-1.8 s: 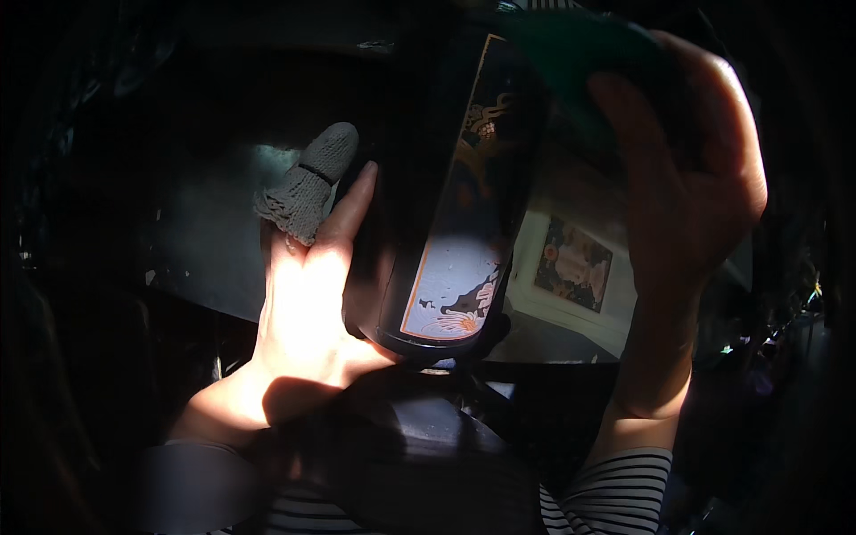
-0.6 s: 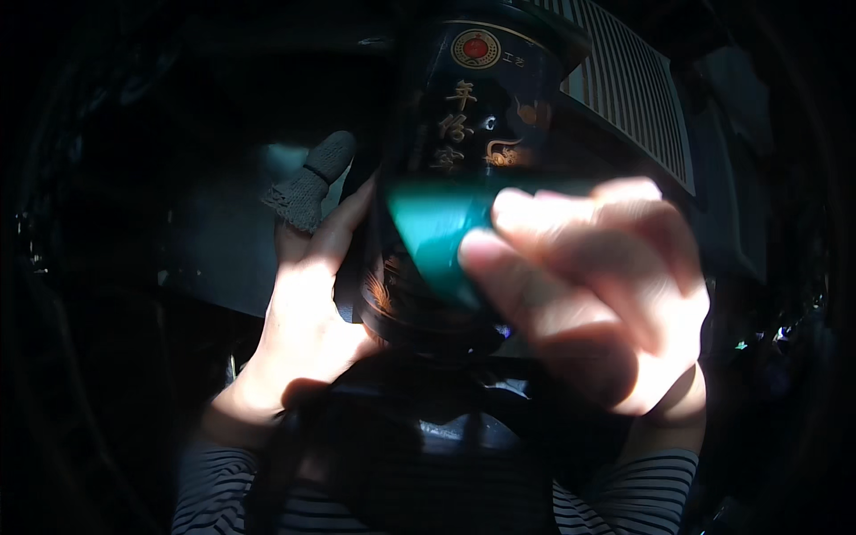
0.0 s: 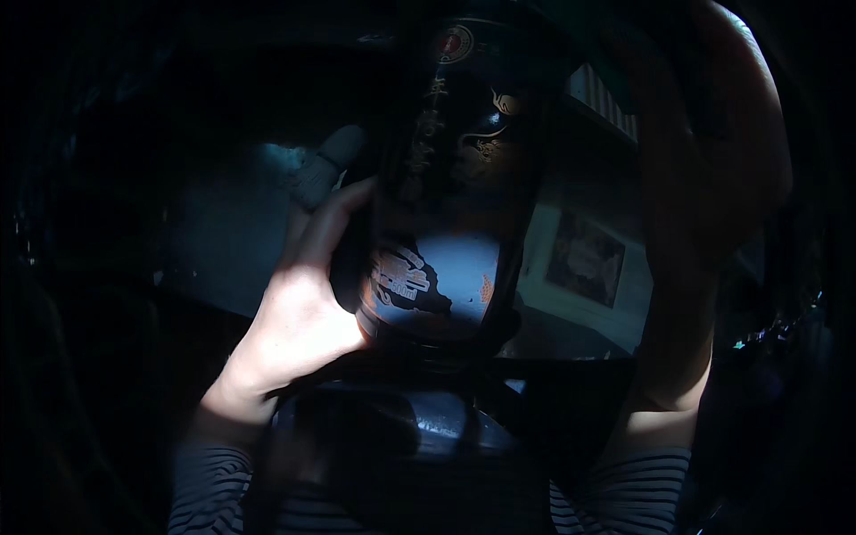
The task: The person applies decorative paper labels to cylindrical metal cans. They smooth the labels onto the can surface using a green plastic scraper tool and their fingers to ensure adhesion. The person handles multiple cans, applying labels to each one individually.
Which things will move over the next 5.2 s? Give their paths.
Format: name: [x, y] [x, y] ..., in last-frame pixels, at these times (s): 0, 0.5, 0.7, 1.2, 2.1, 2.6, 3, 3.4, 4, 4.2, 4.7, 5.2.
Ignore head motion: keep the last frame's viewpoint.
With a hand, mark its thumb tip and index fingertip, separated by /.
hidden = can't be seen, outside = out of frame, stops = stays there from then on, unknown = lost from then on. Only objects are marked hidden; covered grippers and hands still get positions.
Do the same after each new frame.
black cylindrical bottle with decorative label: [455, 181] [442, 177] [436, 189] [460, 182] [427, 193] [448, 195] [447, 181] stops
green plastic scraper: [595, 33] [441, 342] [554, 53] [469, 336] [576, 88] [428, 415] outside [556, 273] [670, 230] [679, 314] [692, 367] [687, 294]
gold decal strip: hidden hidden hidden hidden hidden hidden hidden [728, 119] [684, 118] [742, 212] [748, 329] [670, 104]
left hand: [401, 313]/[355, 200] [402, 325]/[357, 209] [392, 325]/[364, 214] [395, 331]/[361, 207] [412, 278]/[392, 163] [386, 294]/[348, 192] [361, 335]/[331, 219] [389, 362]/[319, 184] [529, 262]/[478, 156] [677, 289]/[637, 261] [664, 303]/[620, 321] [506, 115]/[494, 132]
right hand: [550, 194]/[551, 113] [519, 295]/[532, 283] [515, 272]/[542, 245] [530, 267]/[546, 228] [543, 163]/[567, 129] [527, 280]/[519, 241] [519, 109]/[499, 41] [584, 296]/[562, 255] [671, 191]/[680, 184] [679, 266]/[694, 255] [668, 294]/[636, 275] [638, 188]/[626, 186]

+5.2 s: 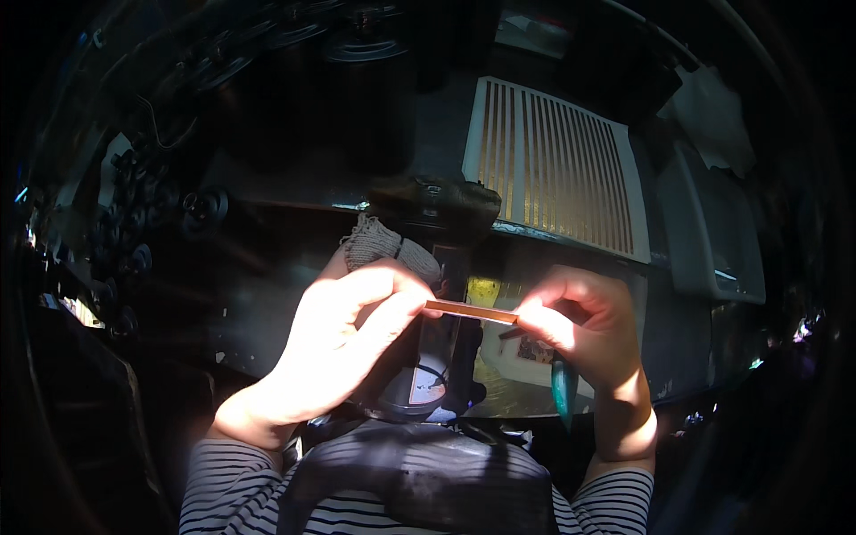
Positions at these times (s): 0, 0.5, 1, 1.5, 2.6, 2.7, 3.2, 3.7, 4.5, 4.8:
black cylindrical bottle with decorative label: [417, 334] [417, 334] [417, 334] [417, 334] [417, 299] [427, 307] [424, 307] [425, 297] [422, 301] [412, 315]
green plastic scraper: [563, 385] [514, 313] [510, 310] [510, 308] [506, 306] [519, 305] [520, 316] [542, 309] [545, 312] [528, 322]
gold decal strip: [471, 312] [417, 233] [420, 232] [425, 235] [416, 232] [446, 235] [423, 233] [437, 236] [432, 235] [427, 238]
left hand: [422, 303]/[425, 303] [392, 240]/[383, 243] [402, 241]/[384, 244] [409, 229]/[403, 196] [426, 301]/[393, 222] [422, 304]/[418, 235] [454, 354]/[383, 230] [443, 323]/[480, 259] [470, 352]/[476, 250] [438, 338]/[383, 226]
right hand: [522, 321]/[521, 317] [469, 248]/[480, 252] [465, 245]/[480, 250] [465, 247]/[485, 254] [470, 240]/[486, 252] [485, 229]/[491, 251] [478, 247]/[486, 255] [502, 240]/[506, 249] [512, 233]/[513, 248] [487, 246]/[499, 251]

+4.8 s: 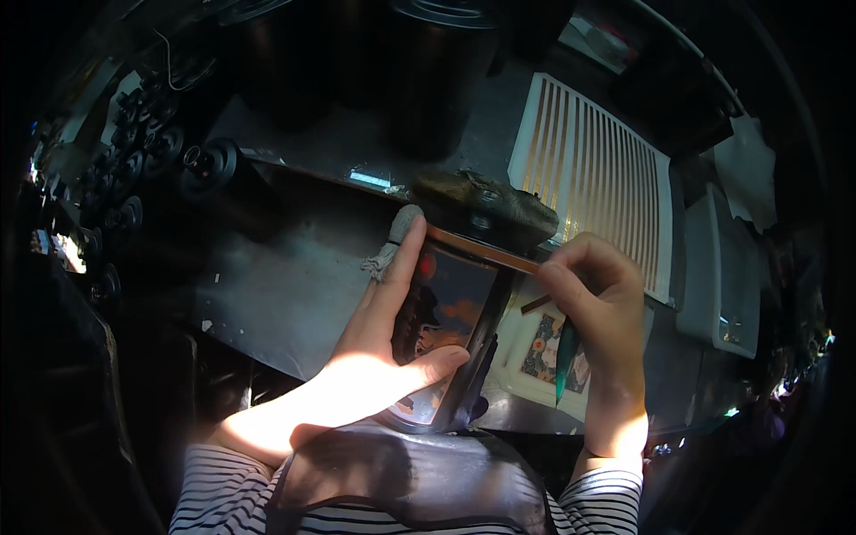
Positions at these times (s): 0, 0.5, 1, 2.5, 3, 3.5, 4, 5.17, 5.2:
black cylindrical bottle with decorative label: [441, 328] [461, 328] [456, 328] [457, 329] [453, 324] [440, 326] stops
green plastic scraper: [566, 358] [588, 358] [586, 355] [555, 355] [540, 355] [514, 396] hidden hidden hidden
gold decal strip: [481, 250] [523, 259] [530, 263] [458, 242] [486, 250] [480, 246] [478, 246] [493, 250] [493, 250]
left hand: [466, 358]/[425, 221] [496, 361]/[507, 249] [454, 336]/[509, 271] [461, 338]/[520, 270] [452, 331]/[452, 237] [459, 289]/[450, 213] [471, 242]/[466, 238] [479, 243]/[476, 225] [477, 243]/[472, 219]
right hand: [540, 268]/[548, 275] [575, 268]/[573, 277] [570, 271]/[568, 275] [546, 261]/[536, 268] [520, 261]/[525, 268] [502, 337]/[532, 280] [453, 357]/[508, 256] [459, 350]/[512, 258] [462, 349]/[513, 256]

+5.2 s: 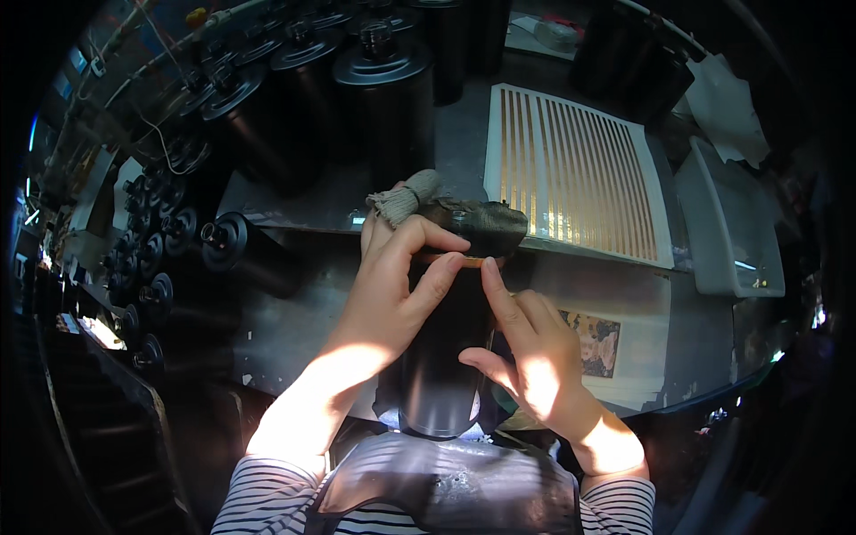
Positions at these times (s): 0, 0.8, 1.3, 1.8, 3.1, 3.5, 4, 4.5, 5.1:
black cylindrical bottle with decorative label: [441, 341] [449, 338] [451, 340] [445, 341] [450, 339] [449, 341] [441, 341] [458, 331] [435, 347]
green plastic scraper: hidden [515, 299] [513, 295] [514, 298] [548, 272] [525, 340] [499, 280] [483, 409] [457, 337]
gold decal strip: [472, 262] [450, 256] [453, 259] [448, 257] [457, 260] [455, 257] [436, 256] [462, 246] [428, 262]
left hand: [457, 260]/[451, 240] [399, 318]/[420, 259] [384, 302]/[435, 256] [405, 292]/[410, 259] [429, 333]/[400, 254] [390, 311]/[407, 261] [384, 394]/[379, 283] [421, 399]/[395, 318] [365, 402]/[378, 349]
right hand: [469, 355]/[491, 263] [520, 280]/[535, 223] [523, 278]/[533, 224] [517, 277]/[529, 226] [541, 275]/[564, 238] [515, 356]/[527, 333] [506, 321]/[510, 305] [511, 399]/[509, 393] [463, 363]/[435, 354]

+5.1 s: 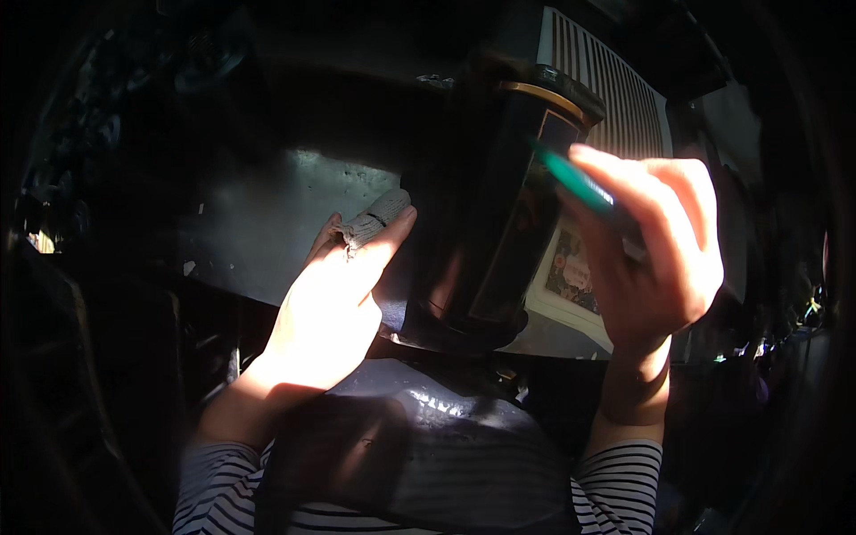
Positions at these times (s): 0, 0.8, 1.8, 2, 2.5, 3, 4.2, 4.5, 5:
green plastic scraper: [578, 185] [652, 270] [574, 424] [537, 419] [529, 399] [532, 393] stops
gold decal strip: [543, 95] [553, 95] [553, 95] [553, 95] [553, 95] [553, 95] [553, 95] [557, 90] [578, 101]
gold decal strip: [665, 154] [665, 154] [485, 370] [448, 341] [475, 327] [483, 334] [517, 346] [492, 332] [458, 323]
left hand: [364, 292]/[406, 213] [462, 355]/[414, 195] [487, 387]/[493, 377] [434, 354]/[429, 352] [435, 317]/[418, 315] [440, 322]/[416, 319] [453, 377]/[476, 354] [424, 352]/[446, 320] [411, 340]/[416, 291]
right hand: [560, 228]/[557, 196] [656, 233]/[676, 212] [547, 381]/[544, 363] [516, 363]/[522, 355] [510, 334]/[524, 333] [511, 329]/[523, 325] [512, 331]/[527, 326] [514, 327]/[527, 320] [506, 324]/[521, 325]

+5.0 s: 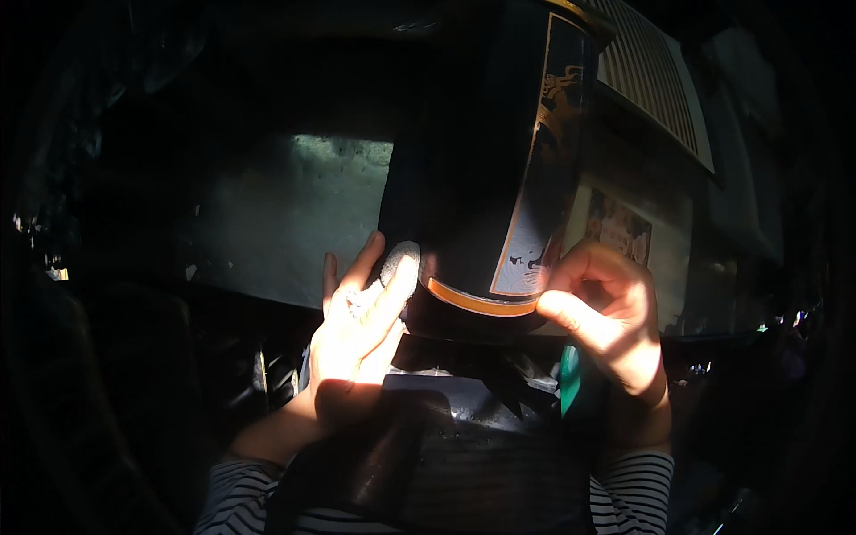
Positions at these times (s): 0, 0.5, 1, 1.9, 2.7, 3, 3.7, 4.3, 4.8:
green plastic scraper: [570, 379] [583, 374] [587, 375] [581, 370] [583, 375] [586, 378] [595, 376] [581, 380] [592, 403]
gold decal strip: [572, 9] [540, 2] hidden hidden hidden hidden hidden hidden hidden
gold decal strip: [481, 305] [483, 307] [485, 310] [464, 312] [457, 305] [516, 302] [437, 293] [470, 306] [473, 307]
left hand: [419, 330]/[417, 270] [515, 314]/[537, 274] [423, 347]/[390, 255] [504, 340]/[547, 321] [491, 344]/[530, 326] [491, 299]/[513, 233] [532, 337]/[571, 303] [508, 349]/[537, 326] [470, 333]/[406, 167]
right hand: [533, 301]/[552, 301] [563, 274]/[547, 284] [539, 315]/[546, 309] [542, 301]/[542, 292] [550, 290]/[542, 295] [556, 290]/[548, 292] [575, 282]/[557, 287] [554, 290]/[541, 296] [556, 335]/[568, 327]

